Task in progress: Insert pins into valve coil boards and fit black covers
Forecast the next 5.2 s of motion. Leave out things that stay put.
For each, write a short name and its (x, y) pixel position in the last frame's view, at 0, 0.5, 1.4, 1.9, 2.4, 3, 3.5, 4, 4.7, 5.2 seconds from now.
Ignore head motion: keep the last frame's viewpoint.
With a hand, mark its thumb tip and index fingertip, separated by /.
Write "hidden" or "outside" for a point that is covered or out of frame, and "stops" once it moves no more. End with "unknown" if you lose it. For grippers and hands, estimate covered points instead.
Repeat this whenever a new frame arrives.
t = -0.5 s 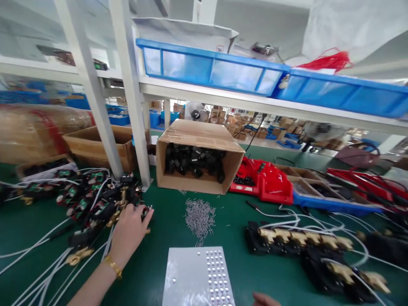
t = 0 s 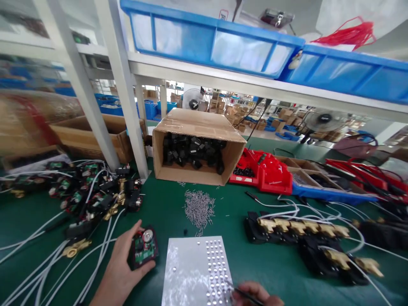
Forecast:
valve assembly with green circuit board and white cable: (144, 247) (141, 261) (150, 275) (145, 272) (147, 271) outside outside (185, 284) (186, 274) (186, 274)
black tweezers: hidden hidden (194, 231) (232, 213) (256, 201) (243, 303) (242, 303) (247, 296) (222, 276) (221, 276)
left hand: (147, 257)/(137, 228) (149, 273)/(143, 243) (158, 297)/(148, 254) (152, 277)/(140, 253) (154, 282)/(143, 253) outside/(210, 294) outside/(211, 288) outside/(185, 262) outside/(185, 254) (195, 305)/(185, 252)

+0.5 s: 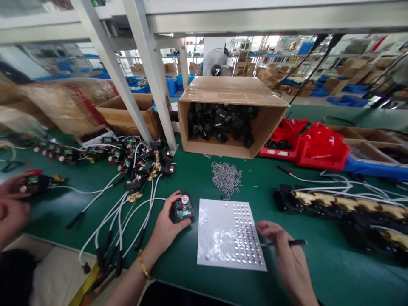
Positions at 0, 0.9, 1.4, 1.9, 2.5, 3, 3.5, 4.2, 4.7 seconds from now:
valve assembly with green circuit board and white cable: (182, 209) (190, 219) (186, 217) (187, 216) (230, 274) (231, 273) (219, 230) (219, 224) (219, 224)
black tweezers: hidden (224, 194) (265, 183) (299, 171) (272, 253) (272, 253) (277, 249) (254, 230) (253, 230)
left hand: (189, 218)/(182, 197) (198, 234)/(187, 205) (192, 221)/(180, 204) (193, 224)/(182, 205) outside/(241, 240) outside/(241, 237) (227, 252)/(218, 215) (227, 246)/(217, 209) (228, 245)/(217, 208)

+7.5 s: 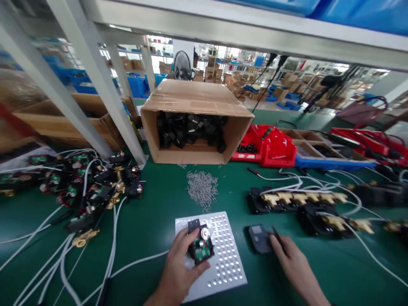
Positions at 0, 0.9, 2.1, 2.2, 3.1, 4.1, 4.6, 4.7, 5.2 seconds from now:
valve assembly with green circuit board and white cable: (201, 245) (214, 254) (200, 244) (200, 245) (197, 239) (197, 234) stops
black plastic cover: (259, 238) (221, 264) (203, 252) (203, 252) (197, 246) (225, 249) stops
black tweezers: (278, 238) (227, 240) hidden hidden (218, 245) (265, 257) (232, 256) stops
left hand: (206, 264)/(197, 233) (226, 284)/(215, 234) (197, 233)/(199, 224) (197, 232)/(199, 224) (204, 256)/(195, 219) (205, 249)/(195, 219) (207, 247)/(194, 219) stops
right hand: (270, 241)/(269, 240) (225, 253)/(218, 232) (210, 252)/(206, 241) (210, 252)/(206, 242) (201, 252)/(202, 238) (261, 246)/(245, 255) (213, 252)/(214, 246) stops

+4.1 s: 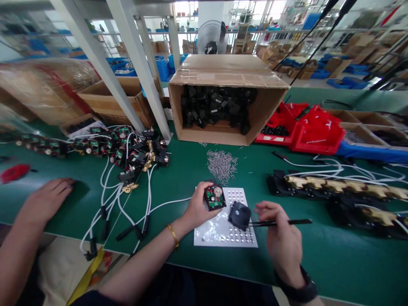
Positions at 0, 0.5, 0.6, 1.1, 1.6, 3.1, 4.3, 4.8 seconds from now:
valve assembly with green circuit board and white cable: (214, 197) (214, 196) (214, 196) (215, 197) (215, 197) (213, 196) (221, 203) (219, 199)
black plastic cover: (240, 215) (240, 215) (240, 215) (240, 215) (240, 215) (235, 211) (226, 204) (222, 202)
black tweezers: (279, 223) (245, 215) (245, 214) (246, 215) (245, 214) (231, 213) (240, 204) (240, 203)
left hand: (220, 210)/(213, 186) (222, 208)/(212, 185) (223, 208)/(212, 185) (224, 210)/(214, 186) (223, 211)/(213, 187) (224, 209)/(209, 184) (227, 218)/(220, 190) (216, 204)/(209, 181)
right hand: (276, 213)/(258, 219) (228, 209)/(229, 206) (228, 208)/(230, 205) (230, 209)/(230, 206) (228, 208)/(227, 206) (230, 217)/(238, 203) (225, 211)/(226, 194) (223, 210)/(222, 199)

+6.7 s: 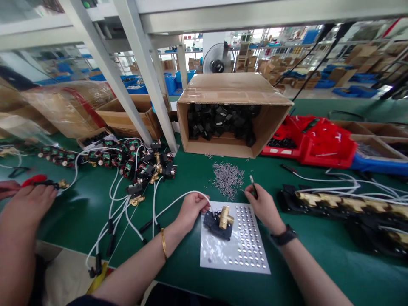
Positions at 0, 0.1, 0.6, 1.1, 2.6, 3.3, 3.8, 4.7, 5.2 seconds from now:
black plastic cover: (217, 230) (217, 230) (222, 231) (224, 232) (219, 239) stops
black tweezers: (254, 187) (252, 197) (241, 209) (244, 206) (245, 219) (260, 244) (248, 258) (248, 254) (242, 258)
left hand: (211, 199)/(210, 200) (212, 202)/(211, 202) (214, 213)/(216, 215) (211, 217)/(215, 219) (205, 185)/(205, 187) (206, 247)/(209, 249) (211, 243)/(211, 245) (219, 247)/(222, 212) (220, 249)/(221, 213)
right hand: (245, 193)/(243, 193) (244, 199)/(241, 199) (236, 213)/(231, 213) (236, 212)/(234, 211) (245, 223)/(240, 218) (243, 243)/(242, 240) (240, 250)/(237, 252) (239, 249)/(236, 251) (242, 256)/(235, 256)

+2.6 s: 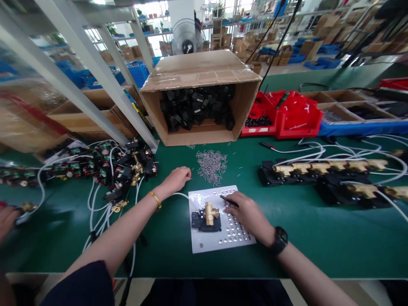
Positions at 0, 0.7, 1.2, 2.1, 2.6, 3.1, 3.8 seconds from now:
valve assembly with green circuit board and white cable: (207, 218) (207, 218) (207, 218) (208, 217) (207, 218) (208, 219) (235, 227)
black plastic cover: (207, 225) (207, 225) (207, 225) (207, 225) (207, 226) (208, 226) (238, 236)
black tweezers: (229, 201) (244, 222) (233, 237) (233, 233) (228, 239) (235, 230) (239, 237)
left hand: (189, 177)/(189, 179) (194, 238)/(197, 239) (198, 232)/(199, 233) (207, 234)/(206, 200) (208, 235)/(205, 202) (197, 223)/(188, 202) (239, 188)/(231, 169)
right hand: (230, 206)/(226, 202) (228, 224)/(228, 222) (226, 232)/(223, 235) (225, 231)/(222, 234) (229, 237)/(221, 238) (226, 237)/(224, 210) (233, 240)/(234, 215)

